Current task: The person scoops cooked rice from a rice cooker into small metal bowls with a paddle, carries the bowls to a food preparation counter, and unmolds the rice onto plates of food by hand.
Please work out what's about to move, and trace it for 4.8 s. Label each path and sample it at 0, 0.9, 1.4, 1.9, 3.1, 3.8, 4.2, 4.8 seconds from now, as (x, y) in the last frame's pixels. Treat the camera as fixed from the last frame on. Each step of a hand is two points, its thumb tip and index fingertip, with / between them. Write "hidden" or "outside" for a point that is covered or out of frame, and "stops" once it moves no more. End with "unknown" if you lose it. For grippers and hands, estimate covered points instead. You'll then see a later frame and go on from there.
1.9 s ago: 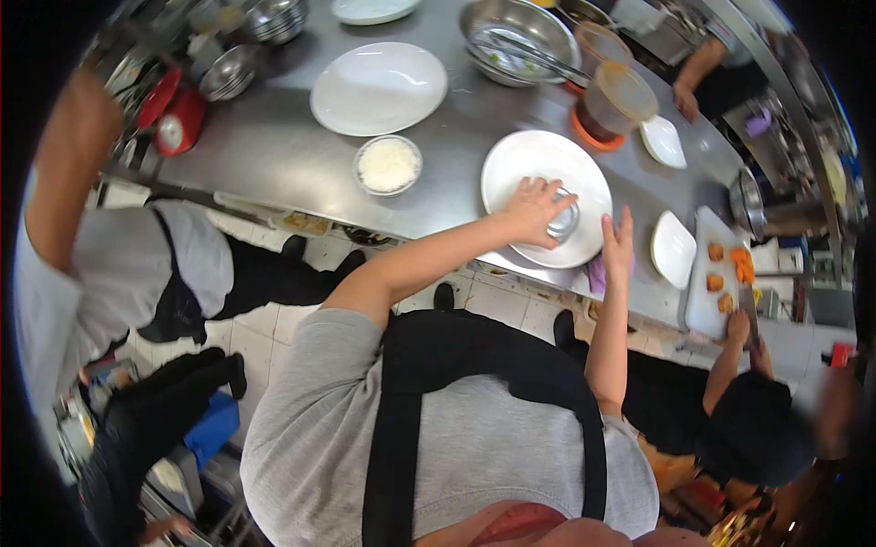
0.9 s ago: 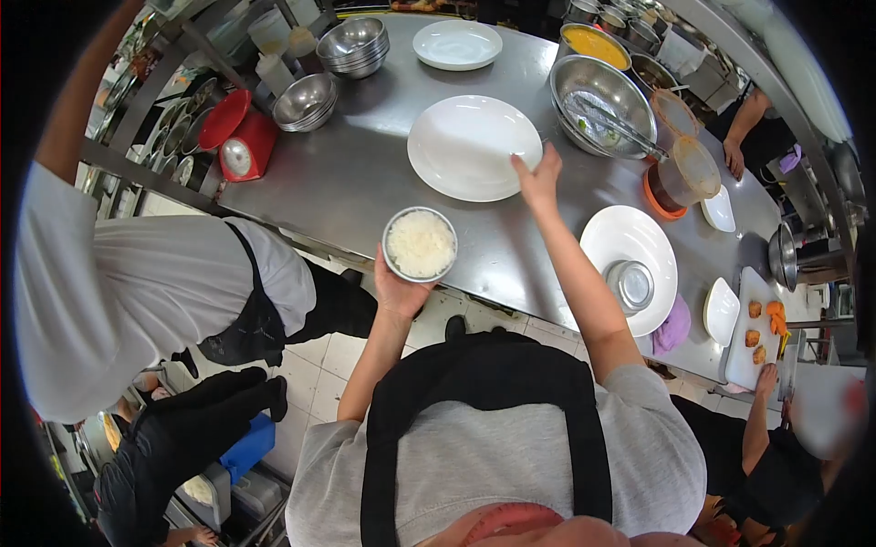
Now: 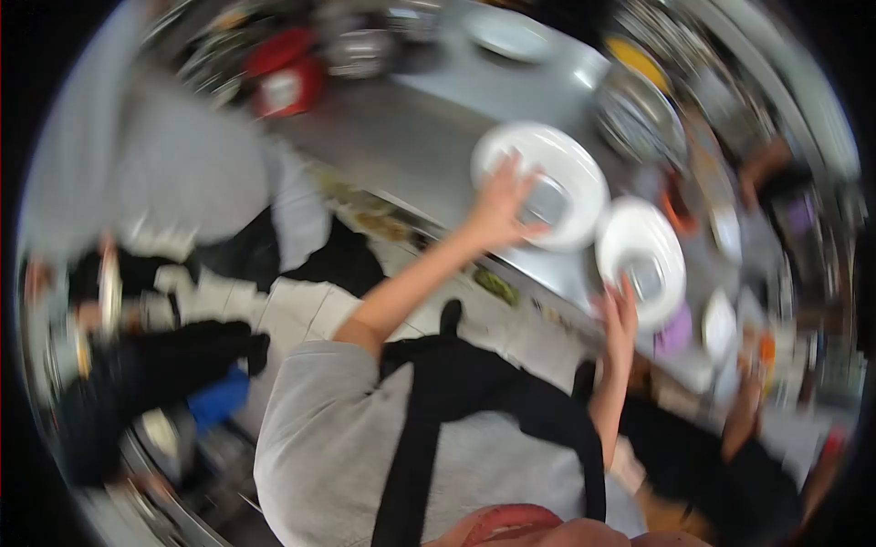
left hand: (542, 228)/(539, 170) (233, 471)/(233, 454) (136, 389)/(136, 376) (108, 308)/(113, 300) (101, 208)/(104, 208) (112, 228)/(117, 233) (138, 211)/(143, 213) (162, 155)/(170, 152)
right hand: (608, 295)/(623, 275) (252, 358)/(239, 340) (178, 284)/(172, 270) (105, 259)/(100, 254) (111, 170)/(110, 170) (163, 134)/(164, 133) (95, 210)/(94, 213) (100, 207)/(100, 210)

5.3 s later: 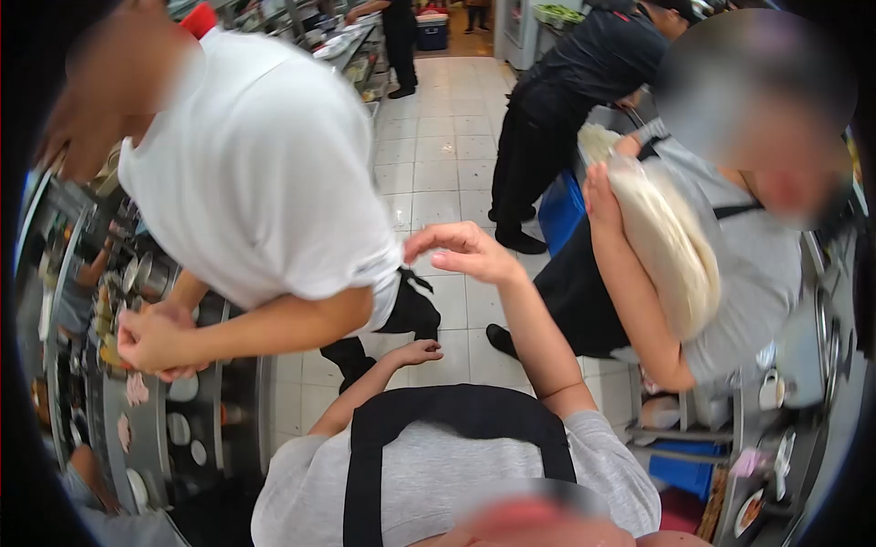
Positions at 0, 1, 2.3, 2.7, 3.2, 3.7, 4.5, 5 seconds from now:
left hand: (441, 355)/(439, 346) (360, 224)/(356, 231) (364, 92)/(360, 97) (370, 95)/(365, 102) (373, 92)/(371, 100) (368, 93)/(364, 100) stops
right hand: (428, 256)/(411, 236) (496, 229)/(501, 228) (440, 106)/(443, 108) (414, 68)/(415, 69) (406, 73)/(408, 75) (408, 82)/(410, 82) (361, 39)/(354, 33) (360, 41)/(354, 37)

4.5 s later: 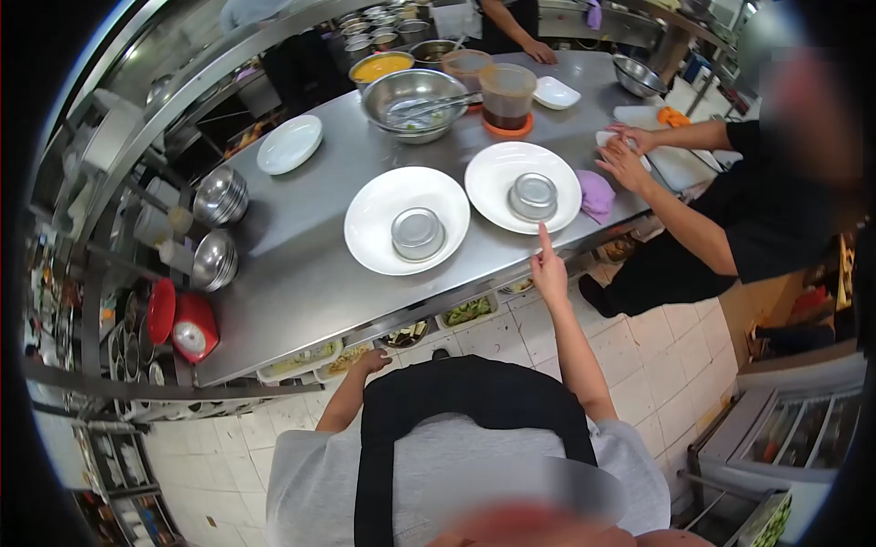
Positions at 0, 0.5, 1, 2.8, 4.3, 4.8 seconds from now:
small metal rice bowl: (418, 232) (418, 232) (418, 232) (364, 258) (382, 239) (378, 251)
large white oval plate: (523, 187) (523, 187) (518, 193) (479, 217) stops
large white oval plate: (407, 220) (407, 220) (402, 221) (364, 248) (296, 258) (295, 249)
left hand: (394, 359)/(387, 351) (395, 354)/(388, 349) (375, 246)/(372, 233) (317, 289)/(322, 282) (259, 290)/(265, 286) (362, 231)/(343, 204)
right hand: (537, 256)/(547, 222) (537, 252)/(540, 226) (538, 235)/(546, 224) (360, 279)/(349, 241) (393, 239)/(386, 246) (475, 280)/(474, 286)

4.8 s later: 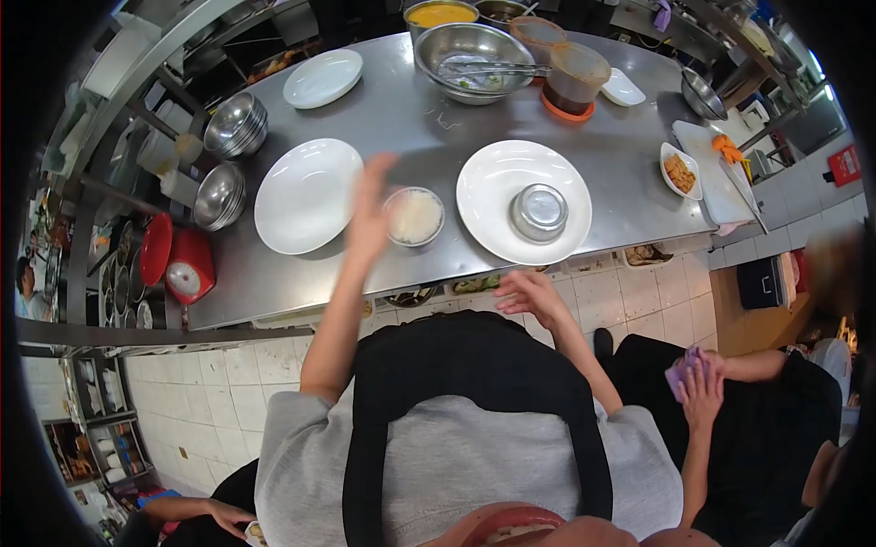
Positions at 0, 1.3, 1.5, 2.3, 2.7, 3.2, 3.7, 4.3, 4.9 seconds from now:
small metal rice bowl: (539, 212) (434, 243) (377, 344) (303, 442) (278, 476) (264, 452) (222, 360) (234, 248) (234, 248)
large white oval plate: (524, 201) (529, 173) (441, 143) (306, 187) (289, 206) (282, 219) (282, 237) (238, 288) hidden
large white oval plate: (309, 196) (309, 196) (309, 196) (309, 196) (309, 196) (295, 216) (299, 231) (271, 274) hidden
left hand: (400, 196)/(383, 162) (378, 245)/(421, 210) (330, 369)/(366, 316) unknown
right hand: (510, 271)/(504, 275) (587, 187)/(580, 177) (511, 148)/(502, 138) (348, 179)/(357, 156) (325, 232)/(339, 220) (313, 238)/(316, 225) (309, 263)/(312, 243) (262, 355)/(268, 299) unknown

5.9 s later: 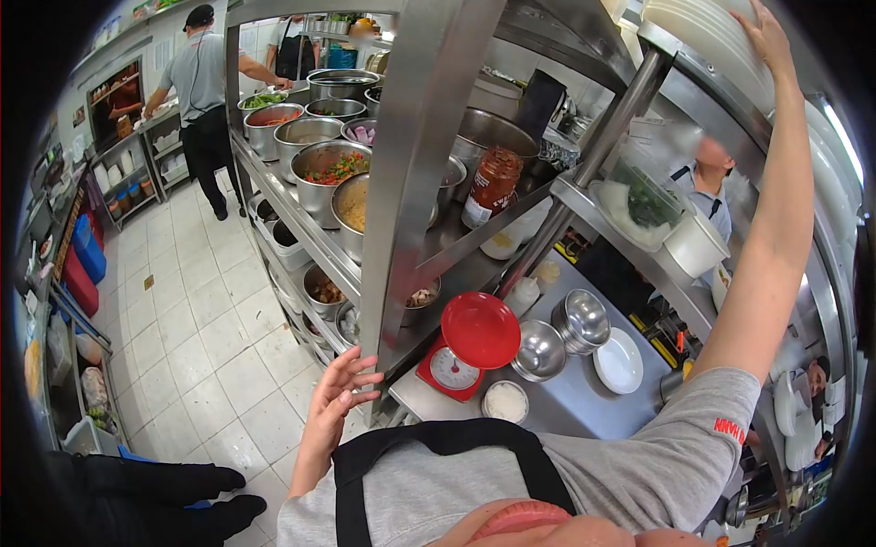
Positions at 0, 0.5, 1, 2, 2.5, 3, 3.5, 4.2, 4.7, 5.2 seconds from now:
small metal rice bowl: (505, 402) (505, 402) (505, 402) (373, 503) (240, 430) (154, 320) (100, 310) (119, 181) (124, 163) (156, 110)
small metal rice bowl: (606, 506) (606, 506) (606, 506) (607, 504) (407, 416) (240, 283) (178, 210) (167, 163) (164, 143) (182, 136)

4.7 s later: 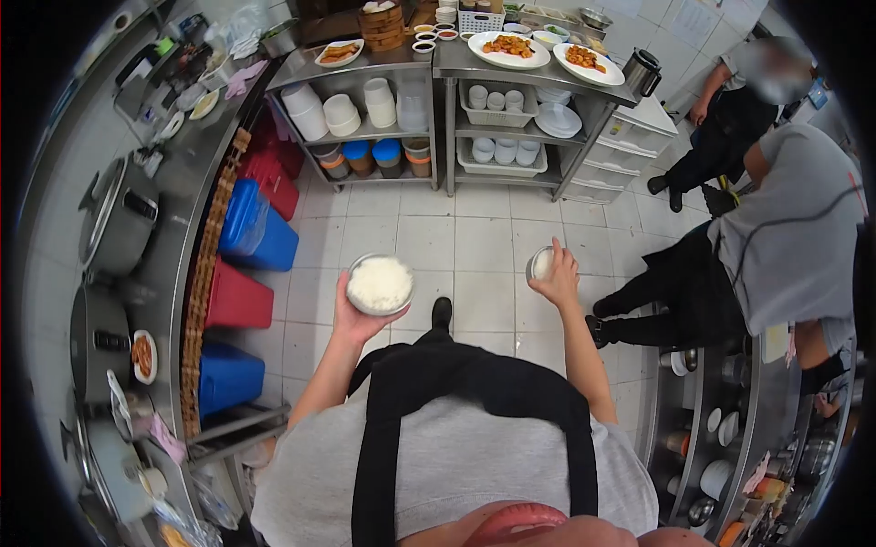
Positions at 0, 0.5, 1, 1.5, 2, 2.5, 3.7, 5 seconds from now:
small metal rice bowl: (379, 284) (495, 46) (498, 59) stops
small metal rice bowl: (543, 265) (585, 239) (595, 54) (599, 70) (591, 68) stops
metal spoon: hidden hidden (550, 3) (544, 15) (540, 25) (536, 34) (514, 31) (596, 33)
left hand: (339, 270)/(380, 262) (507, 34)/(493, 38) (556, 35)/(552, 37) (603, 82)/(605, 66) (465, 63)/(449, 64) (427, 62)/(404, 58) (453, 48)/(434, 43) (460, 43)/(443, 34)
right hand: (532, 283)/(558, 239) (572, 253)/(603, 233) (589, 69)/(601, 43) (618, 92)/(622, 100) (611, 86)/(611, 88) (546, 21)/(552, 24) (530, 21)/(525, 22) (613, 39)/(610, 40)

